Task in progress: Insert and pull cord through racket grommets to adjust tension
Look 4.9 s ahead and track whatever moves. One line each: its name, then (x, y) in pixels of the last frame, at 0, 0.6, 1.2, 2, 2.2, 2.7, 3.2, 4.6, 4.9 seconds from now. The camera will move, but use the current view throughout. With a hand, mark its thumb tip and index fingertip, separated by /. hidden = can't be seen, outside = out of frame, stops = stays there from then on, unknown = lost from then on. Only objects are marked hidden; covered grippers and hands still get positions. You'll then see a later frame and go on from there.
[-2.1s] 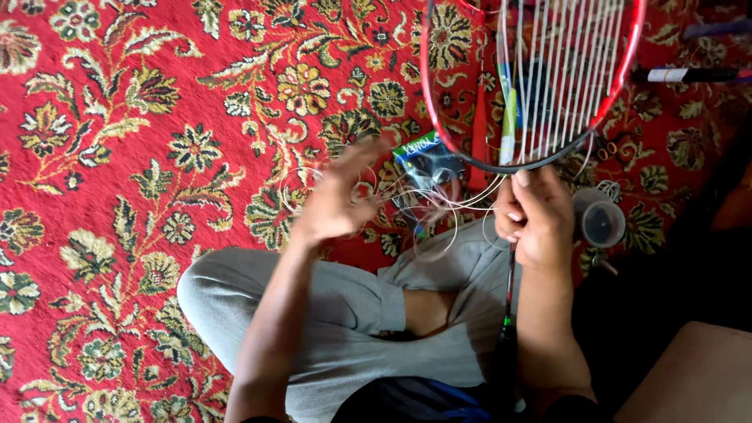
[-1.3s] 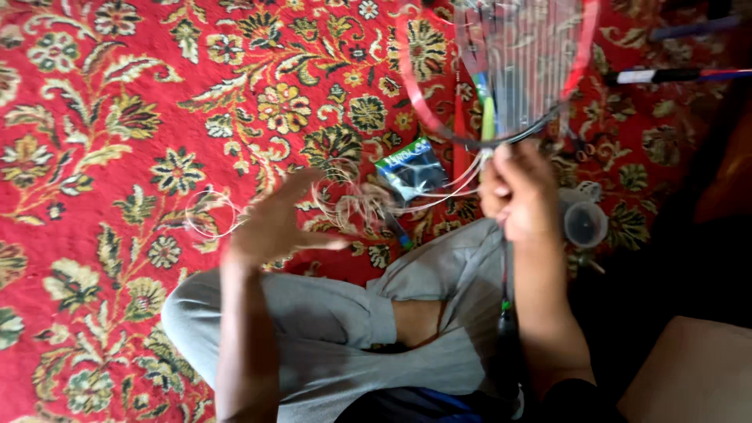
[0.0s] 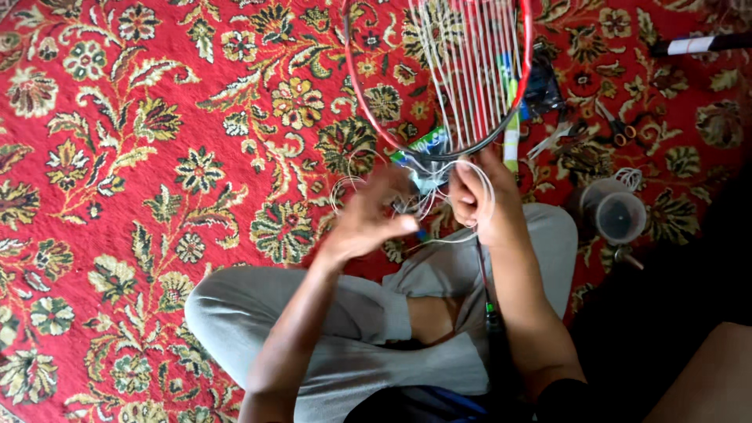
red and black badminton racket: (461, 154) (498, 110) (426, 154) (481, 142) (436, 160) (481, 144) (437, 160) (491, 140) (526, 133)
white racket string: (417, 202) (374, 194) (373, 227) (382, 213) (400, 212) (365, 210) (385, 213) (338, 206) (346, 201)
left hand: (422, 224)/(414, 189) (344, 186)/(353, 178) (389, 192)/(376, 161) (302, 163)/(294, 142) (387, 187)/(386, 168) (348, 199)/(339, 197) (387, 189)/(384, 167) (290, 186)/(292, 180) (285, 205)/(258, 190)
right hand: (460, 160)/(463, 160) (496, 111)/(494, 117) (428, 165)/(425, 149) (484, 139)/(485, 179) (435, 165)/(436, 168) (480, 148)/(479, 153) (441, 164)/(437, 157) (469, 154)/(482, 157) (493, 157)/(514, 156)

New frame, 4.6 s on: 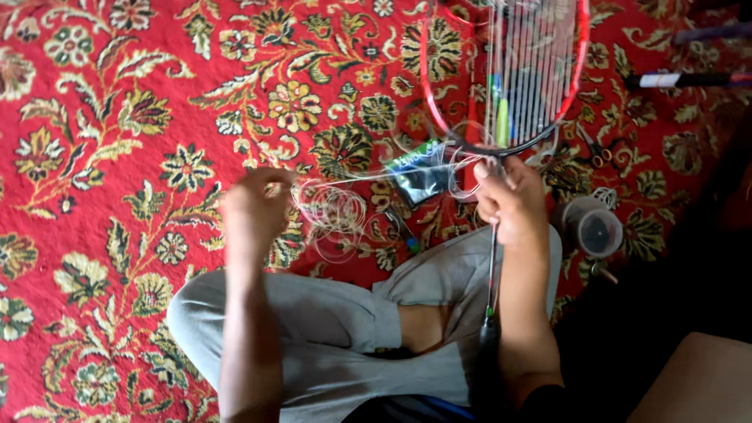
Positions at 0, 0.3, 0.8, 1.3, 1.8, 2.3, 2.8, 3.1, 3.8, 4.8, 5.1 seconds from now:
red and black badminton racket: (497, 152) (526, 148) (452, 171) (494, 155) (458, 164) (476, 166) (527, 160) (467, 171) (478, 165) (429, 194) (443, 186)
white racket string: (338, 209) (345, 205) (421, 201) (346, 208) (376, 212) (379, 219) (351, 205) (393, 208) (369, 209) (395, 228) (400, 218)
left hand: (291, 186)/(294, 180) (283, 206)/(255, 190) (429, 208)/(415, 178) (294, 182)/(285, 184) (343, 199)/(360, 139) (358, 209)/(376, 195) (272, 206)/(252, 181) (400, 250)/(366, 140) (342, 183)/(347, 197) (398, 217)/(401, 207) (387, 220)/(394, 211)
right hand: (475, 164)/(487, 167) (494, 168)/(513, 169) (427, 197)/(439, 186) (470, 176)/(482, 178) (461, 171)/(457, 178) (449, 186)/(457, 183) (495, 178)/(498, 172) (463, 196)/(449, 195) (480, 149)/(465, 168) (425, 233)/(419, 228) (431, 203)/(432, 213)

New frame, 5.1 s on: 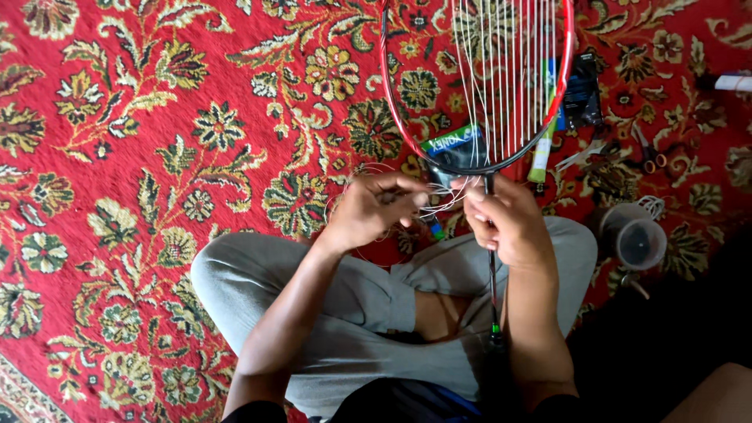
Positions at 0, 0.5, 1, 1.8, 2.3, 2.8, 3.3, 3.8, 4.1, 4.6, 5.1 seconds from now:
red and black badminton racket: (486, 172) (480, 177) (486, 177) (478, 179) (493, 175) (531, 162) (534, 162) (478, 176) (457, 179) (517, 160) (485, 168)
white racket string: (435, 200) (438, 210) (419, 204) (431, 201) (414, 207) (368, 200) (364, 206) (397, 209) (343, 203) (365, 204) (451, 208)
left hand: (421, 201)/(428, 192) (428, 192)/(439, 196) (407, 178)/(406, 178) (444, 215)/(447, 201) (375, 182)/(393, 186) (332, 149)/(335, 158) (321, 144)/(313, 152) (417, 195)/(422, 178) (434, 201)/(433, 196) (331, 141)/(333, 141) (421, 217)/(421, 213)
right hand: (471, 188)/(469, 199) (457, 204)/(462, 214) (470, 206)/(463, 205) (456, 208)/(454, 212) (477, 200)/(464, 200) (509, 174)/(492, 173) (527, 173)/(511, 184) (471, 195)/(453, 199) (460, 187)/(446, 173) (528, 160)/(513, 179) (499, 168)/(485, 191)

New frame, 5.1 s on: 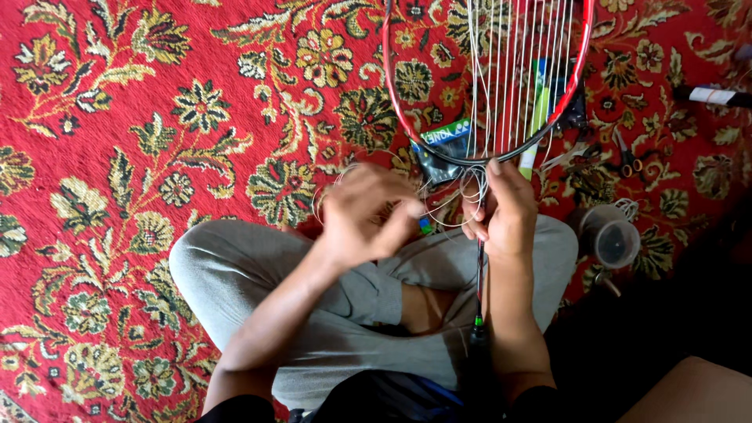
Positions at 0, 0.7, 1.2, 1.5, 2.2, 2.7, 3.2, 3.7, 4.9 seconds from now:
red and black badminton racket: (483, 162) (434, 164) (430, 158) (430, 161) (413, 150) (425, 155) (446, 161) (482, 157) (461, 164)
white racket string: (452, 200) (418, 194) (407, 188) (411, 190) (411, 204) (383, 204) (405, 202) (371, 189) (424, 199)
left hand: (422, 208)/(421, 204) (415, 163)/(418, 171) (400, 162)/(411, 156) (402, 159)/(415, 156) (389, 151)/(399, 158) (394, 164)/(403, 158) (392, 188)/(398, 174) (358, 144)/(368, 132) (443, 184)/(446, 181)
right hand: (497, 162)/(482, 185) (453, 175)/(448, 192) (471, 176)/(477, 162) (446, 179)/(436, 173) (450, 212)/(456, 223) (473, 168)/(454, 177) (450, 155)/(444, 165) (488, 153)/(479, 161) (465, 160)/(455, 172)

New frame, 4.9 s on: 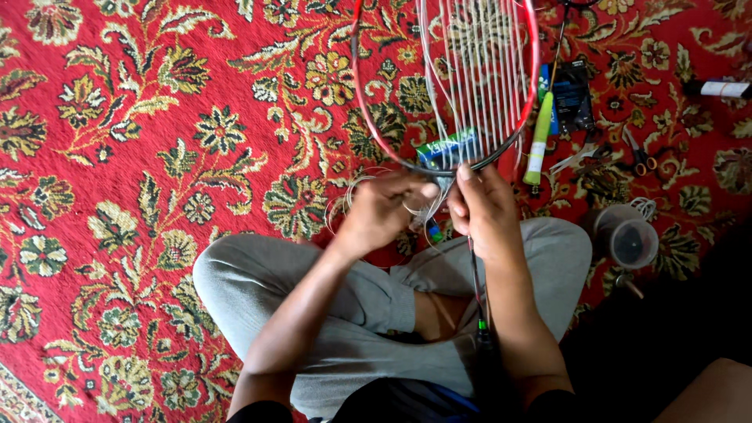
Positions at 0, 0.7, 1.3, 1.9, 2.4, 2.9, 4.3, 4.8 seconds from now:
red and black badminton racket: (462, 172) (456, 174) (492, 166) (466, 173) (558, 154) (481, 163) (541, 166) (547, 163)
white racket string: (425, 206) (425, 199) (371, 201) (430, 195) (367, 195) (375, 194) (360, 214) (362, 213)
left hand: (442, 191)/(446, 188) (432, 190)/(437, 177) (346, 182)/(348, 182) (428, 193)/(439, 187) (354, 199)/(342, 155) (437, 206)/(450, 196) (255, 148)/(257, 139) (245, 142)/(258, 117)
right hand: (466, 167)/(457, 179) (462, 169)/(453, 178) (500, 160)/(489, 169) (470, 167)/(458, 179) (573, 147)/(553, 171) (486, 158)/(475, 182) (527, 172)/(521, 180) (533, 167)/(548, 190)

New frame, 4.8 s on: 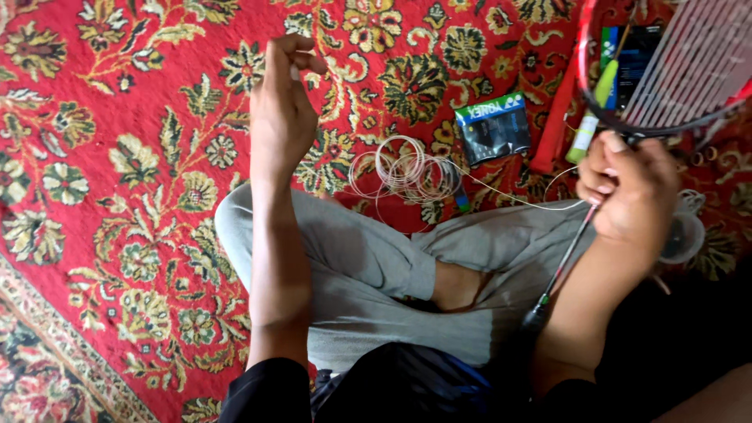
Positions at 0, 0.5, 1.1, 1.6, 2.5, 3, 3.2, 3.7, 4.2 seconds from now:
red and black badminton racket: (635, 133) (517, 114) (523, 116) (507, 115) stops
white racket string: (405, 170) (411, 161) (418, 151) (405, 153) (289, 180) (309, 176) (282, 161) (271, 114) (281, 172)
left hand: (287, 76)/(305, 47) (494, 183)/(494, 157) (362, 91)/(373, 95) (409, 136)/(419, 129) (254, 133)/(275, 133) (305, 124)/(318, 123) (214, 131)/(226, 122) (261, 104)/(274, 95) (243, 99)/(247, 91)
right hand: (608, 138)/(619, 166) (508, 116)/(514, 143) (514, 84)/(508, 91) (428, 145)/(416, 109) outside (347, 115)/(326, 74) outside (304, 88)/(302, 54) outside

